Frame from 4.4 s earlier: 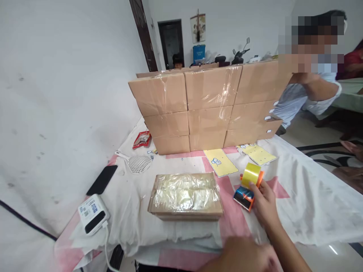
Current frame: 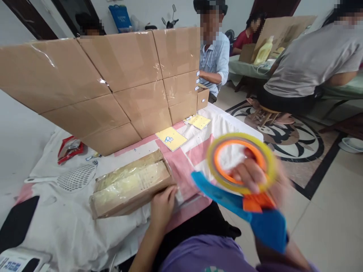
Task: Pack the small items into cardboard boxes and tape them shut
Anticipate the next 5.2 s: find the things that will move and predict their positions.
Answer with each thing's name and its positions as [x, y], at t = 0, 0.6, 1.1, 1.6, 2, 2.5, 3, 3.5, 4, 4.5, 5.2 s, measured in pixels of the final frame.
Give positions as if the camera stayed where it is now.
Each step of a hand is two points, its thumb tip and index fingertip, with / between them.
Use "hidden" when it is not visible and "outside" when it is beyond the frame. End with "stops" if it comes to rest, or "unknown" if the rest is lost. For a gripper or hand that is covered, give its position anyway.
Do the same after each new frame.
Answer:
orange and blue tape dispenser with yellow roll: [243, 185] [189, 142] [187, 139] stops
small cardboard box with heavily taped top: [133, 185] [133, 185] [133, 185] [133, 185] [133, 185] [133, 185] [138, 183] [141, 182] [149, 181] [151, 181] [132, 188]
blue and white label sticker: hidden hidden hidden hidden hidden hidden hidden hidden hidden [167, 138] [112, 153]
strip of clear tape: [179, 193] [164, 187] [149, 204] [78, 214] [106, 197] [124, 188] [130, 183] hidden hidden hidden hidden
left hand: [180, 194]/[183, 199] [158, 181]/[165, 187] [155, 202]/[161, 199] [87, 237]/[102, 216] [112, 210]/[123, 209] [124, 202]/[131, 219] [128, 205]/[125, 196] [105, 225]/[98, 220] [112, 217]/[110, 210] [113, 217]/[112, 211] [102, 166]/[99, 157]
right hand: [269, 161]/[249, 181] [188, 132]/[188, 133] [133, 207]/[137, 216] [17, 228]/[64, 213] [87, 190]/[101, 186] [118, 176]/[123, 178] [126, 171]/[127, 149] [169, 147]/[171, 147] [164, 141]/[166, 138] [168, 138]/[168, 137] [119, 148]/[117, 142]

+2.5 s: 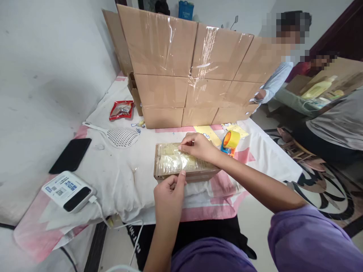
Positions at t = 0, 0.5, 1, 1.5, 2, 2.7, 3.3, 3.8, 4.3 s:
small cardboard box with heavily taped top: [184, 161] [187, 162] [187, 162] [182, 165] [183, 166] [198, 163] stops
blue and white label sticker: hidden hidden hidden hidden [205, 134] [199, 127] [203, 135] [200, 137] [229, 131]
left hand: [186, 172]/[186, 190] [179, 177]/[177, 168] [155, 185]/[152, 178] [152, 181]/[148, 175] [152, 181]/[149, 176] [193, 134]/[188, 126] [203, 137]/[194, 122] [199, 139]/[193, 125] [208, 124]/[203, 125]
right hand: [178, 149]/[180, 152] [178, 147]/[185, 129] [222, 143]/[221, 144] [201, 135]/[203, 134] [206, 134]/[206, 134] [203, 126]/[203, 120] [211, 131]/[214, 124] [208, 139]/[207, 141] [235, 128]/[232, 138]

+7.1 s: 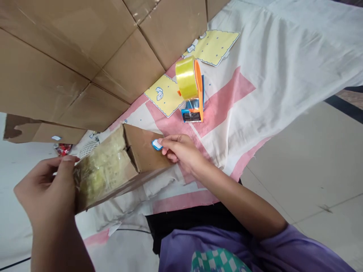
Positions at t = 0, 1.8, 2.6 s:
small cardboard box with heavily taped top: [119, 165] outside outside
blue and white label sticker: [157, 144] hidden outside

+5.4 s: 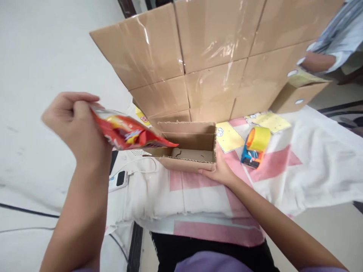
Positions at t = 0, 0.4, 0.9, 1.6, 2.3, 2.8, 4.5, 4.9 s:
orange and blue tape dispenser with yellow roll: [255, 147] [255, 147] [255, 147] [255, 147] [251, 148] [255, 170] hidden [255, 154]
small brown cardboard box with flaps: hidden [185, 149] [184, 148] [185, 159] [188, 160] [185, 161] stops
red snack packet: [129, 131] [196, 158] [189, 152] hidden hidden hidden hidden hidden
strip of clear tape: hidden hidden hidden hidden hidden hidden [227, 213] [201, 180]
left hand: [89, 109]/[101, 100] [180, 156]/[185, 158] [164, 154]/[156, 135] [150, 150]/[166, 143] [173, 171]/[188, 160] [236, 194]/[238, 186] [219, 203]/[218, 208] [201, 185]/[200, 183]

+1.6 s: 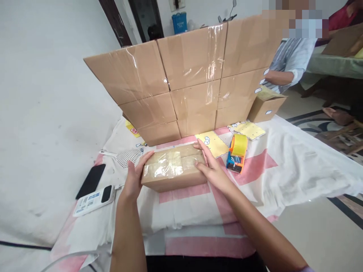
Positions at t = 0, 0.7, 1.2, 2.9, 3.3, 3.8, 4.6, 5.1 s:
orange and blue tape dispenser with yellow roll: [237, 153] [233, 154] [230, 171] hidden [235, 158] stops
strip of clear tape: hidden hidden hidden [213, 217] [187, 186] [201, 188] [185, 159] [191, 153]
left hand: [137, 159]/[154, 153] [160, 180]/[175, 168] [217, 195]/[219, 188] [205, 208]/[205, 214] [185, 190]/[186, 189] [199, 194]/[198, 190] [180, 178]/[176, 159] [179, 179]/[190, 168]
right hand: [196, 164]/[198, 139] [232, 150]/[231, 147] [242, 166]/[236, 168] unknown

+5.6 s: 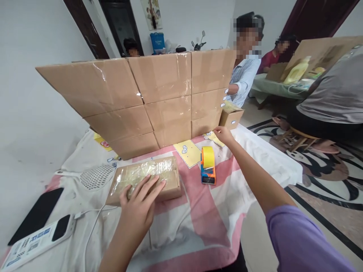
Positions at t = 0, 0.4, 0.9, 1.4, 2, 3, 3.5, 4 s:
small brown cardboard box with flaps: [145, 181] [146, 181] [146, 180] [143, 182] [143, 183] [131, 197] [135, 195] [134, 195]
blue and white label sticker: [207, 136] [206, 135] [207, 135] [178, 185] [175, 187] [168, 199] [165, 206] [165, 207]
left hand: [147, 199]/[165, 185] [151, 196]/[164, 183] [151, 195]/[164, 182] [147, 203]/[157, 190] [146, 206]/[155, 194] [130, 214]/[138, 208] [131, 210]/[138, 205] [130, 211]/[138, 205]
right hand: [216, 131]/[213, 131] [210, 136]/[207, 135] [206, 134]/[208, 133] [185, 183]/[176, 175] [176, 190]/[174, 179] [151, 238]/[168, 180] [177, 181]/[176, 175] [217, 134]/[216, 134]

